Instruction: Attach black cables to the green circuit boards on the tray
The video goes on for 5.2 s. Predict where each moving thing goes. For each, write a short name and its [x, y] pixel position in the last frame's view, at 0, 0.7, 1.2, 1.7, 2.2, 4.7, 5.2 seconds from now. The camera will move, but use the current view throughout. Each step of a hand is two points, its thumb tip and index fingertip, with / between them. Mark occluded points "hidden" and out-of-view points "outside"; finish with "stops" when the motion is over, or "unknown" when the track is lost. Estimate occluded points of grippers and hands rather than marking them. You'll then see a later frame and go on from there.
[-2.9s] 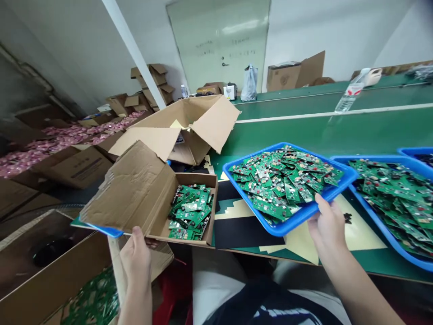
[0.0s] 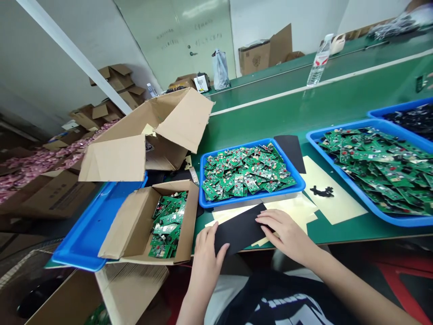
black foam sheet: [240, 230] [254, 235] [255, 235] [255, 234] [260, 231] [248, 212] [255, 224]
thin black cable strip: hidden hidden hidden hidden [224, 227] [409, 132] [286, 147]
left hand: [221, 241]/[218, 222] [223, 239]/[220, 229] [226, 241]/[218, 229] [221, 233]/[214, 222] [226, 229]/[222, 213] [241, 220]/[232, 203] [252, 175]/[258, 167]
right hand: [265, 226]/[253, 223] [241, 233]/[231, 227] [241, 233]/[232, 227] [242, 233]/[232, 228] [229, 226]/[220, 223] [421, 126]/[425, 125] [286, 138]/[293, 134]

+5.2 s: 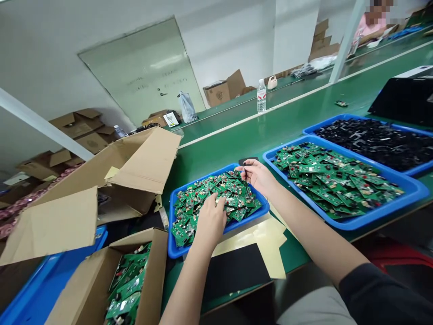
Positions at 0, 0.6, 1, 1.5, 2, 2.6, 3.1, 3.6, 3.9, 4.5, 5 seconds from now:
thin black cable strip: [246, 178] [244, 200] [243, 206] [232, 203] [224, 200] stops
small green circuit board: [221, 199] [217, 197] [217, 199] [224, 209] [222, 210] [224, 213] [224, 213] [225, 213] [226, 212] [223, 213] [225, 206]
left hand: [222, 211]/[226, 201] [214, 200]/[215, 201] [218, 204]/[213, 200] [228, 206]/[225, 208] [227, 205]/[230, 205] [229, 203]/[233, 202] [227, 202]/[233, 203] [226, 201]/[230, 208] [227, 202]/[229, 211] [225, 204]/[227, 216] [224, 207]/[231, 209]
right hand: [244, 170]/[249, 165] [236, 184]/[236, 179] [234, 193]/[230, 188] [234, 199]/[224, 198] [232, 203]/[217, 195] [232, 203]/[218, 196] [232, 203]/[218, 198] [231, 203]/[220, 197] [233, 200]/[224, 195] [232, 200]/[219, 199] [230, 199]/[225, 195]

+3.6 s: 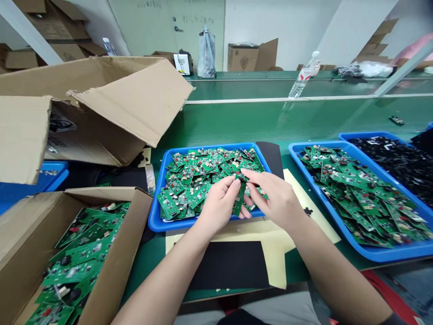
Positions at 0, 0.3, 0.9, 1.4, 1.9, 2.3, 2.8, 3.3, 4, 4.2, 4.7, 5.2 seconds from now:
thin black cable strip: [243, 179] [245, 178] [244, 180] [248, 181] [250, 187] [234, 175] [214, 161] [262, 217] [283, 220] [254, 190] [255, 190] [261, 192]
small green circuit board: [239, 195] [241, 195] [239, 196] [244, 187] [252, 190] [248, 187] [208, 166] [242, 185] [252, 188] [249, 189] [254, 193] [260, 201]
left hand: [245, 180]/[245, 191] [245, 183]/[244, 195] [246, 184]/[243, 200] [245, 188]/[249, 193] [249, 195]/[253, 210] [245, 195]/[250, 178] [214, 169]/[210, 153] [236, 190]/[248, 175] [248, 196]/[256, 178] [250, 198]/[258, 179] [256, 205]/[263, 181] [257, 208]/[266, 192]
right hand: [251, 185]/[240, 174] [254, 182]/[244, 173] [255, 183]/[242, 177] [256, 181]/[247, 173] [262, 184]/[259, 186] [259, 188]/[257, 190] [274, 221]/[262, 206] [259, 201]/[246, 186] [258, 198]/[253, 185] [256, 197]/[253, 189] [262, 194]/[257, 198] [270, 185]/[265, 190]

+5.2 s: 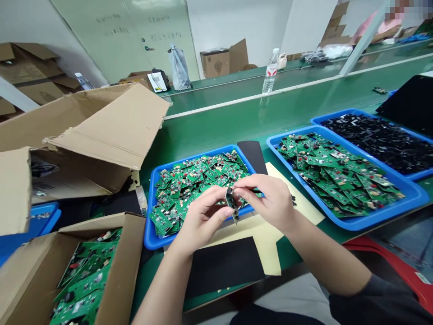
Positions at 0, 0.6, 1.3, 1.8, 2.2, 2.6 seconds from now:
thin black cable strip: [233, 196] [233, 182] [233, 167] [227, 192] [225, 195] [227, 197]
small green circuit board: [233, 204] [231, 224] [213, 188] [221, 193] [222, 195] [223, 198]
left hand: [232, 210]/[240, 194] [233, 227]/[245, 234] [216, 194]/[217, 179] [211, 198]/[222, 196] [209, 198]/[221, 196] [213, 200]/[224, 199]
right hand: [237, 189]/[236, 193] [242, 195]/[234, 204] [302, 177]/[318, 160] [229, 208]/[218, 188] [233, 199]/[227, 198] [234, 196]/[231, 203]

